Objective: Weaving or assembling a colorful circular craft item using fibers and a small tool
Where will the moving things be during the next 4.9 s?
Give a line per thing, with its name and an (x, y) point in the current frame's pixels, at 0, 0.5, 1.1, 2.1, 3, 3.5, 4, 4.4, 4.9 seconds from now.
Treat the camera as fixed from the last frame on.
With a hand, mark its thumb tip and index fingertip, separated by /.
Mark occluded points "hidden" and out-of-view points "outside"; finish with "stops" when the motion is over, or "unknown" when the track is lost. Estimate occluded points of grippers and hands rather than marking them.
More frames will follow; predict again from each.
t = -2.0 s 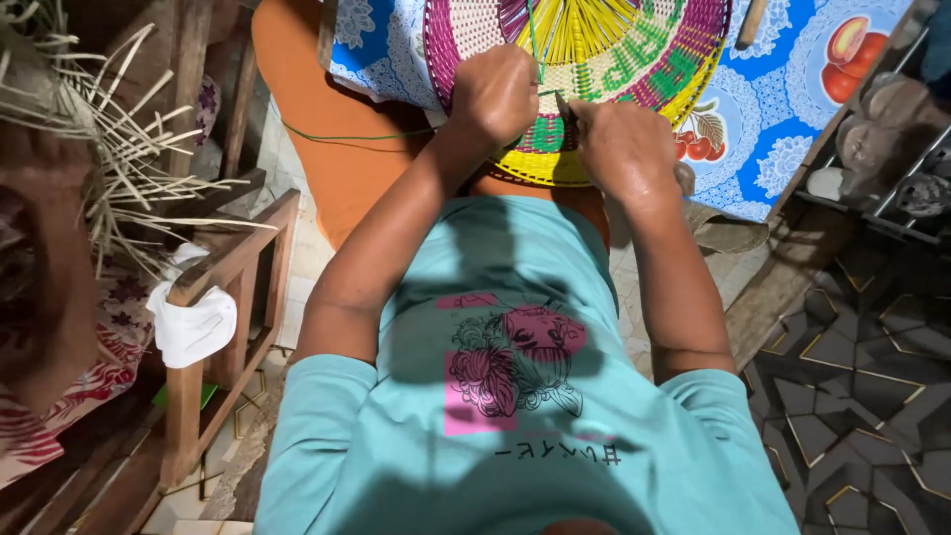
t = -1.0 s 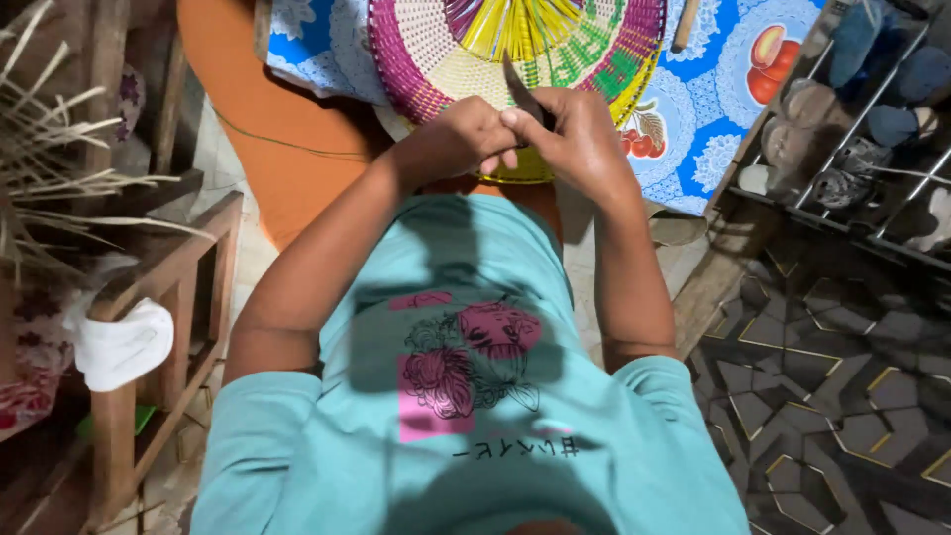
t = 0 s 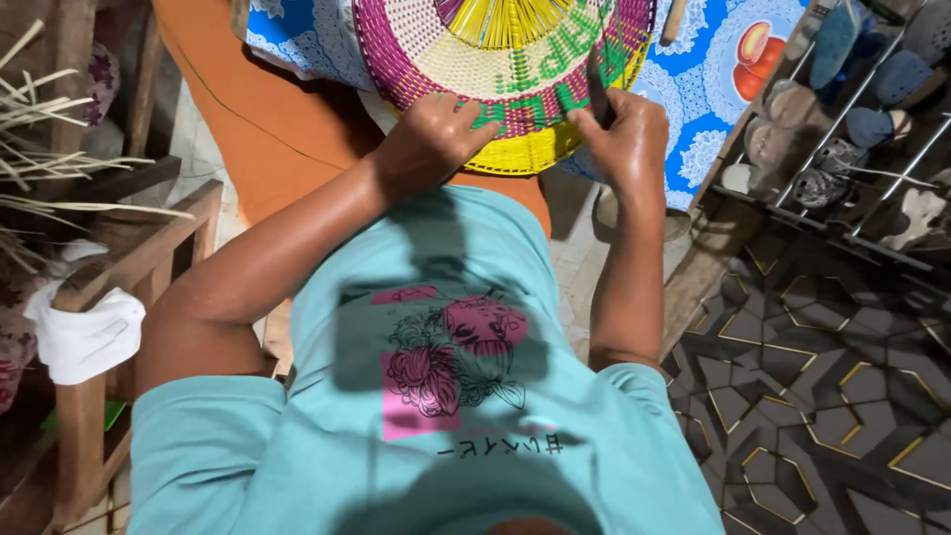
small dark-bladed knife: (600, 101) (598, 108) (593, 99) (593, 103) (559, 65) (552, 60) (554, 64) (554, 60) (558, 69)
long green fiber strand: (297, 152) (303, 154) (301, 154) (298, 152) (294, 150) (422, 91) (353, 86) (394, 88) (442, 92)
left hand: (483, 120)/(483, 129) (475, 125)/(489, 123) (478, 126)/(488, 124) (465, 116)/(474, 120) (456, 71)/(461, 82) (420, 115)/(424, 94) (279, 99)/(285, 114) (443, 64)/(425, 49) (410, 88)/(416, 88)
right hand: (577, 113)/(615, 133) (569, 113)/(604, 141) (577, 115)/(596, 133) (560, 119)/(582, 136) (535, 77)/(552, 87) (511, 82)/(551, 81) (544, 76)/(557, 88) (526, 88)/(548, 86) (540, 80)/(560, 94)

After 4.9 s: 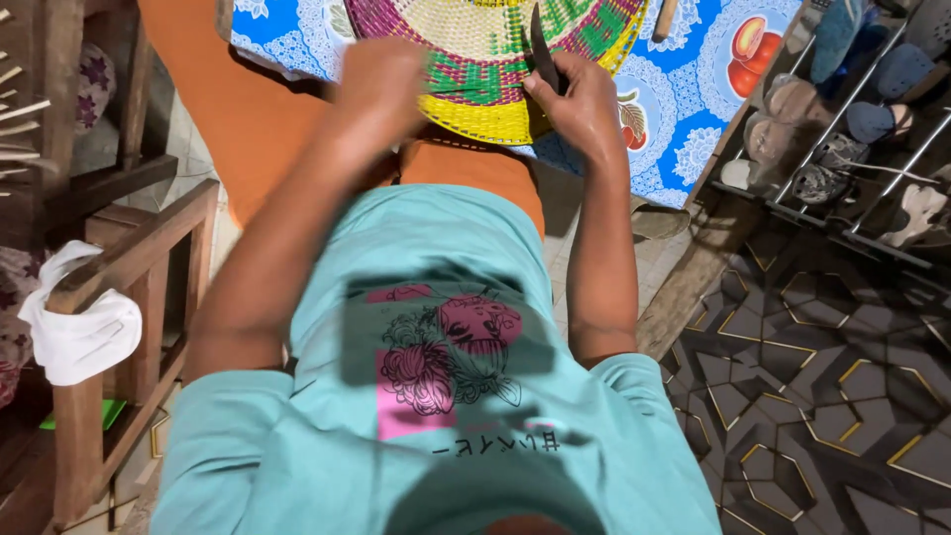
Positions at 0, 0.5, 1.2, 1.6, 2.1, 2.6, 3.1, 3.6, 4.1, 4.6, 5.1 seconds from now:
long green fiber strand: (431, 92) (325, 30) (312, 81) (349, 85) (396, 90) (317, 77) (318, 125) (276, 123) (393, 89) (299, 107) (252, 130)
left hand: (399, 89)/(405, 89) (467, 70)/(435, 69) (195, 86)/(191, 101) (434, 53)/(421, 63) (357, 87)/(345, 93) (469, 75)/(439, 70) (457, 89)/(465, 87) (435, 94)/(403, 98) (348, 77)/(345, 88) (452, 80)/(438, 79) (382, 64)/(369, 65)

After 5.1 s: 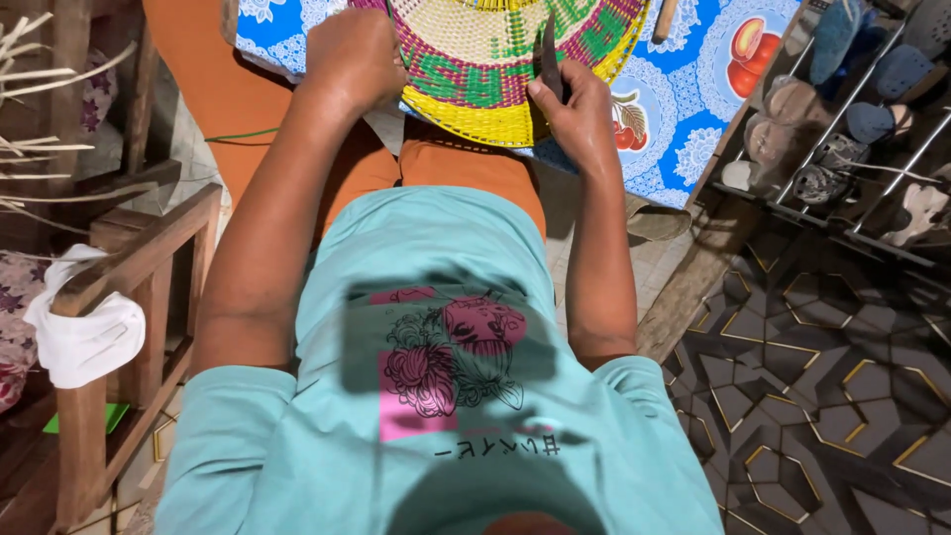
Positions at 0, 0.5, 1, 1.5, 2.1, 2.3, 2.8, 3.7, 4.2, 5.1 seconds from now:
small dark-bladed knife: (551, 74) (588, 82) (554, 139) (543, 126) (541, 120) (543, 120) (577, 84) (614, 80) (586, 48) (594, 22)
long green fiber strand: (256, 134) (252, 136) (251, 137) (311, 118) (316, 125) (308, 126) (266, 170) (267, 175) (268, 178) hidden
left hand: (384, 69)/(371, 70) (385, 71)/(380, 66) (379, 75)/(377, 68) (449, 85)/(449, 81) (476, 92)/(461, 96) (466, 77)/(468, 90) (486, 130)/(493, 109) (425, 108)/(419, 114) (441, 78)/(464, 68) (449, 84)/(472, 73)
right hand: (532, 82)/(555, 99) (588, 88)/(571, 90) (548, 127)/(515, 100) (533, 136)/(507, 120) (520, 126)/(524, 131) (522, 120)/(528, 125) (536, 93)/(570, 107) (588, 78)/(595, 89) (550, 63)/(587, 87) (557, 48)/(585, 58)

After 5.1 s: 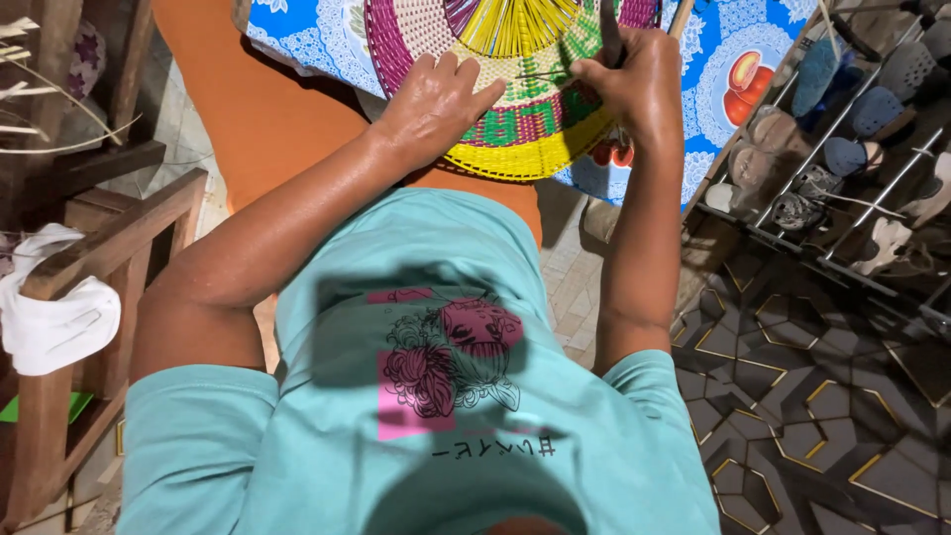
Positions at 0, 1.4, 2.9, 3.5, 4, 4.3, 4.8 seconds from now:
small dark-bladed knife: (612, 45) (557, 51) stops
long green fiber strand: hidden hidden (403, 67) (395, 64) (389, 60) (462, 66) (436, 67)
left hand: (465, 92)/(490, 83) (469, 73)/(453, 54) (294, 71)/(292, 84) (493, 67)/(460, 75) (261, 48)/(252, 64) (432, 45)/(408, 47) (381, 69)/(355, 71)
right hand: (574, 65)/(601, 78) (523, 67)/(546, 76) (547, 58)/(563, 70) (547, 61)/(555, 67) (545, 64)/(566, 79) (527, 60)/(554, 72) (548, 62)/(564, 77)

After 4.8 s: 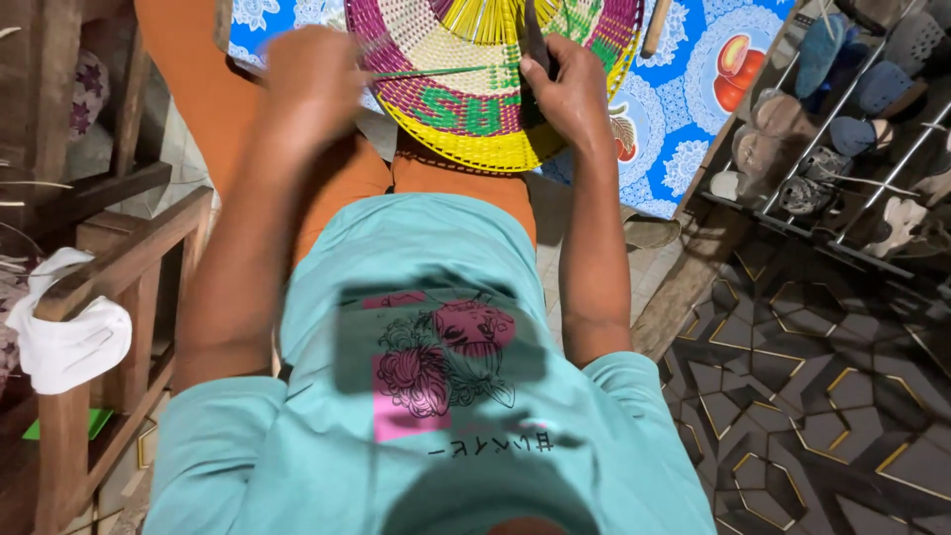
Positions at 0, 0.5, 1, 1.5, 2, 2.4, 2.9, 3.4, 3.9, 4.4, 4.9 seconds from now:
small dark-bladed knife: (536, 48) (534, 44) (537, 48) (538, 46) (537, 45) (540, 50) (540, 53) (541, 55) (557, 51) (560, 92) (552, 124)
long green fiber strand: (416, 73) (409, 73) (402, 74) (284, 105) (416, 75) (293, 123) (265, 118) (269, 131) (253, 135) (254, 130) (256, 127)
left hand: (362, 78)/(337, 82) (457, 55)/(425, 73) (326, 71)/(302, 75) (461, 58)/(449, 72) (387, 86)/(309, 87) (440, 63)/(445, 81) (460, 95)/(408, 86) (416, 66)/(411, 72) (388, 72)/(388, 56) stops
right hand: (524, 61)/(542, 75) (507, 59)/(531, 70) (522, 58)/(541, 74) (521, 55)/(540, 72) (497, 56)/(533, 73) (525, 61)/(548, 78) (526, 65)/(547, 83) (523, 66)/(540, 82) (553, 58)/(546, 73) (566, 100)/(553, 81) (547, 115)/(521, 89)

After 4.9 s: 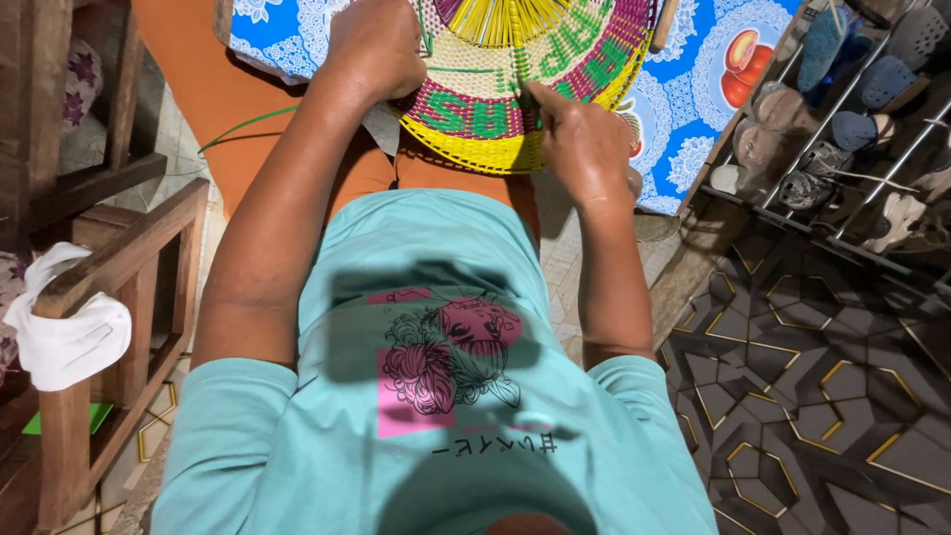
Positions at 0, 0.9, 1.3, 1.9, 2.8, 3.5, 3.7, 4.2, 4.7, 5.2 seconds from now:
small dark-bladed knife: (559, 119) (542, 111) (541, 116) (522, 75) (544, 52) (550, 53) (546, 53) (595, 38) (583, 39) (605, 39)
long green fiber strand: (256, 120) (297, 118) (305, 117) (266, 179) (366, 189) stops
left hand: (391, 66)/(394, 46) (462, 70)/(462, 70) (474, 68)/(466, 72) (508, 98)/(494, 138) (465, 73)/(477, 67) (471, 75)/(481, 66) (471, 76)/(480, 67) (470, 73)/(473, 72) (471, 70)/(469, 74) (457, 62)/(464, 65)
right hand: (554, 109)/(528, 82) (527, 108)/(514, 109) (530, 111)/(515, 111) (487, 89)/(493, 82) (548, 60)/(556, 67) (541, 58)/(563, 74) (547, 58)/(564, 72) (563, 47)/(602, 69) (555, 48)/(589, 70) (560, 53)/(586, 67)

